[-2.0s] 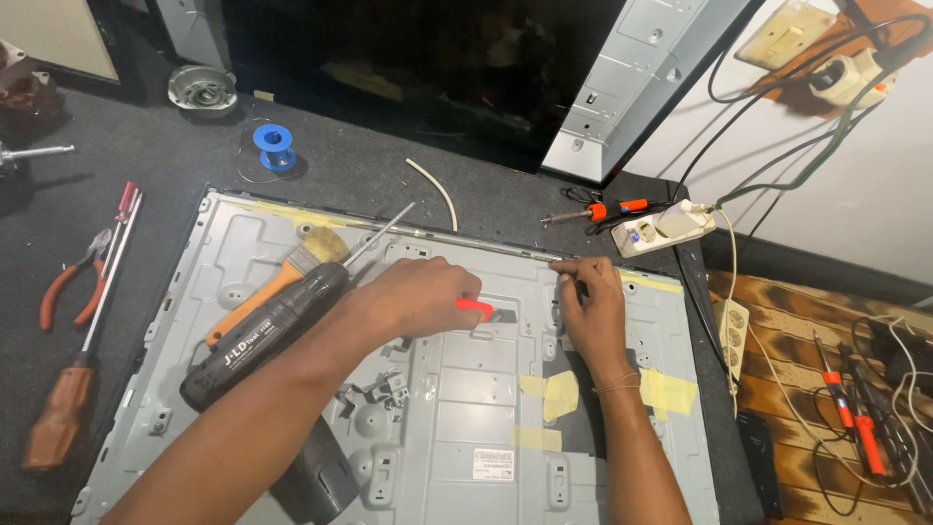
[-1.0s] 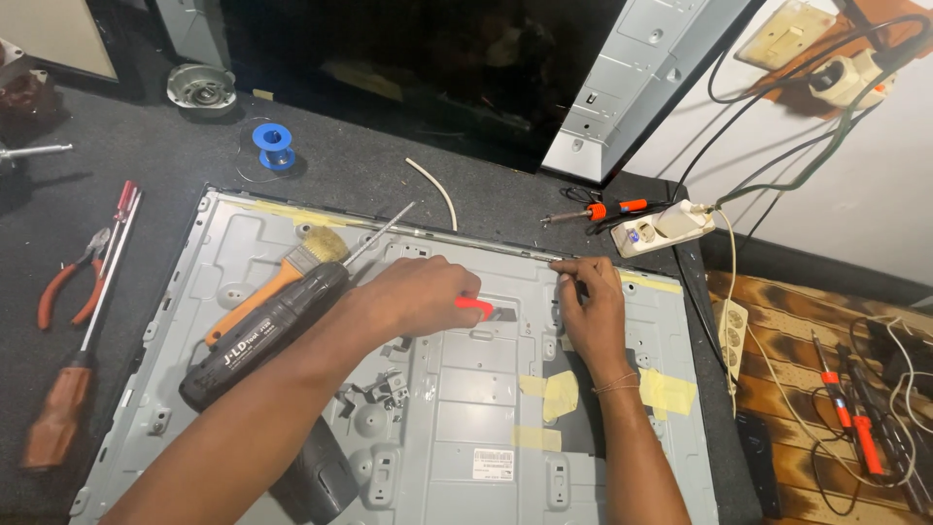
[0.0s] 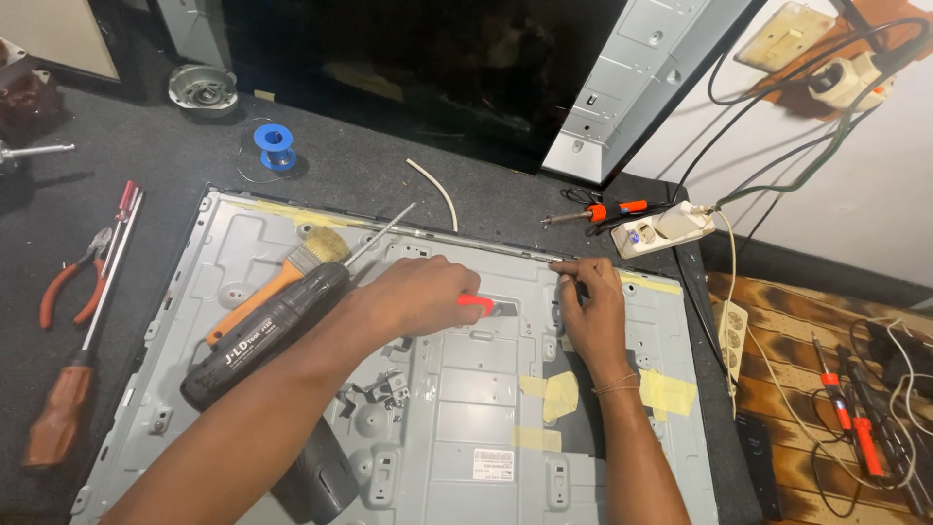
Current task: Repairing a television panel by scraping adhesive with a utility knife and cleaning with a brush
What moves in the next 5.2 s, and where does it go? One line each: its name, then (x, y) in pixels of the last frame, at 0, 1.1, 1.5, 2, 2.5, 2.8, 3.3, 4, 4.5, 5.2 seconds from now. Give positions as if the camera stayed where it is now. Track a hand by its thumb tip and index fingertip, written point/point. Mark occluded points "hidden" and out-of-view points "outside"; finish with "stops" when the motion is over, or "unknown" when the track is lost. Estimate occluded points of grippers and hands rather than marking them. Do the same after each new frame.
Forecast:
red utility knife: (478, 302) (478, 305) (477, 306) (476, 309) (476, 312) (476, 305) (479, 318) (491, 326) stops
left hand: (467, 312)/(455, 316) (468, 316)/(454, 318) (469, 315)/(456, 318) (469, 318)/(457, 320) (468, 320)/(465, 322) (465, 315)/(454, 316) (473, 328)/(461, 328) (487, 334)/(478, 328) (489, 340)/(488, 326) (493, 340)/(488, 327)

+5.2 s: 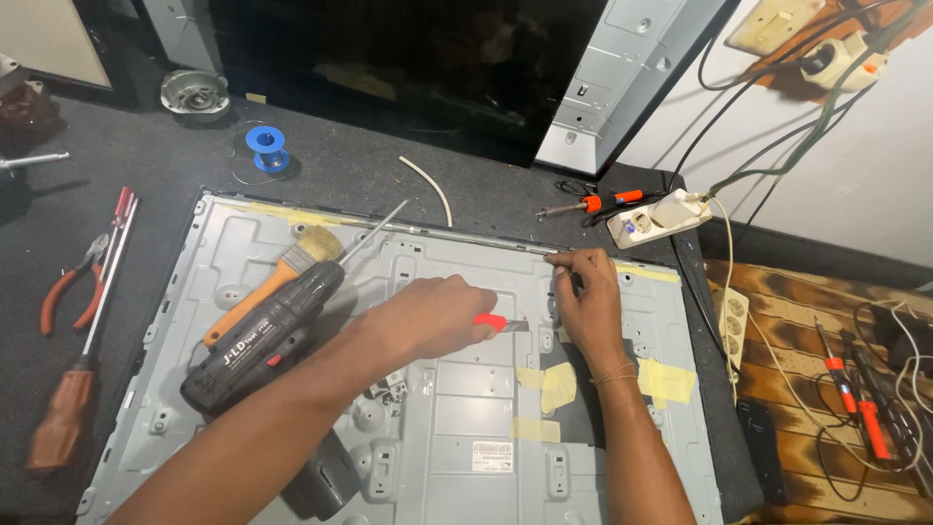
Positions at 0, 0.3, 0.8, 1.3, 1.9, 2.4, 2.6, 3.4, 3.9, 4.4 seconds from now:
red utility knife: (491, 321) (492, 322) (490, 323) (490, 324) (489, 329) (487, 334) (488, 330) (483, 339) stops
left hand: (488, 333)/(483, 320) (488, 330)/(479, 325) (489, 328)/(474, 329) (490, 328)/(471, 333) (490, 333)/(469, 336) (486, 341)/(468, 343) (490, 338)/(469, 341) (476, 347)/(464, 351) (477, 345)/(462, 350) (482, 341)/(465, 344)

